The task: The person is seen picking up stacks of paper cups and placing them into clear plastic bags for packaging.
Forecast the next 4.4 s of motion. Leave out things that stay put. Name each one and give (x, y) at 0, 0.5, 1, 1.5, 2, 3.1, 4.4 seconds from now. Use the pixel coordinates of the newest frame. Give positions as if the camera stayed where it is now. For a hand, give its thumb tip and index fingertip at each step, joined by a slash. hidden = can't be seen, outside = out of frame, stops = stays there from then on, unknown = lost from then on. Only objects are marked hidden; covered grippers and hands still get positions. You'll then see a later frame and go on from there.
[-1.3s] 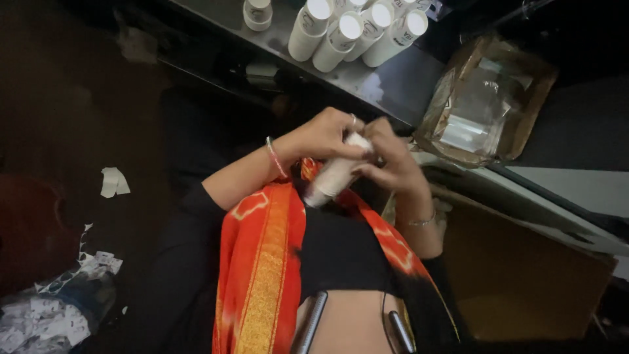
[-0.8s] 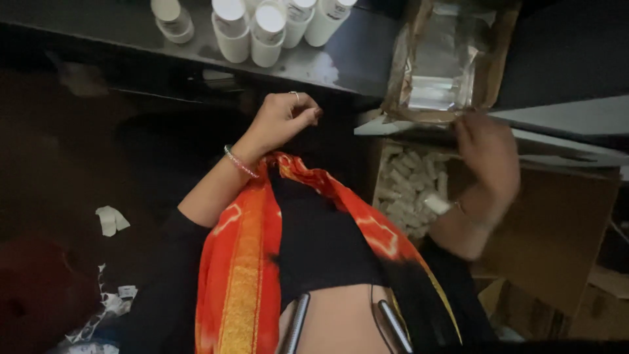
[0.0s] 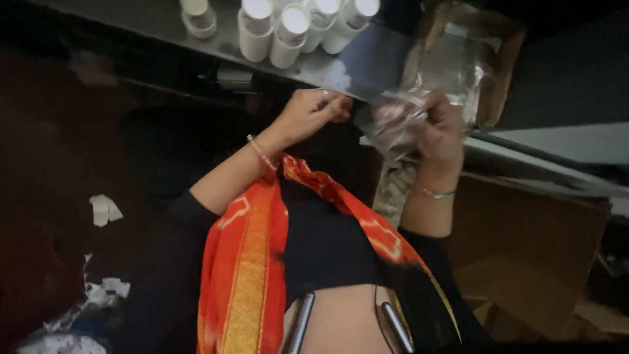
white cylindrical bottle: (349, 26) (349, 26) (337, 67) (350, 54) (350, 54) (332, 167) hidden
clear plastic bag: (393, 124) (335, 144) (351, 142) (337, 138) (357, 161) (330, 171) hidden
white cylindrical bottle: (319, 24) (319, 24) (319, 24) (319, 24) (319, 24) (319, 24) (344, 52)
left hand: (341, 101)/(344, 106) (343, 108)/(333, 113) (346, 137)/(348, 135) (343, 111)/(353, 90) (357, 143)/(351, 139) (333, 93)/(338, 87) (325, 73)/(330, 63)
right hand: (410, 114)/(413, 105) (389, 56)/(398, 48) (356, 67)/(371, 53) (352, 123)/(355, 117) (346, 103)/(355, 109) (340, 123)/(336, 117) (365, 61)/(374, 46)

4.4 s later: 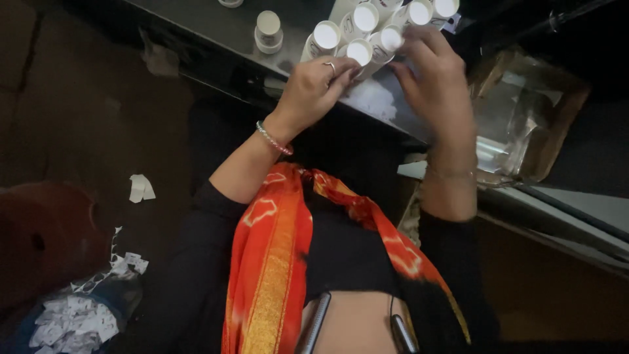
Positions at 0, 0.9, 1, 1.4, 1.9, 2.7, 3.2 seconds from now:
clear plastic bag: hidden hidden hidden (434, 121) (362, 140) (349, 156) (358, 148)
white cylindrical bottle: (406, 21) (406, 21) (406, 21) (406, 21) (406, 21) (394, 83) (384, 70)
left hand: (350, 77)/(356, 67) (345, 88)/(350, 78) (345, 93)/(350, 84) (358, 99)/(364, 101) (353, 111)/(346, 116) (354, 141)/(354, 139) (359, 132)/(375, 115)
right hand: (391, 68)/(401, 54) (483, 102)/(482, 92) (480, 101)/(481, 92) (450, 126)/(451, 120) (388, 121)/(387, 114) (402, 84)/(414, 67) (366, 133)/(364, 117)

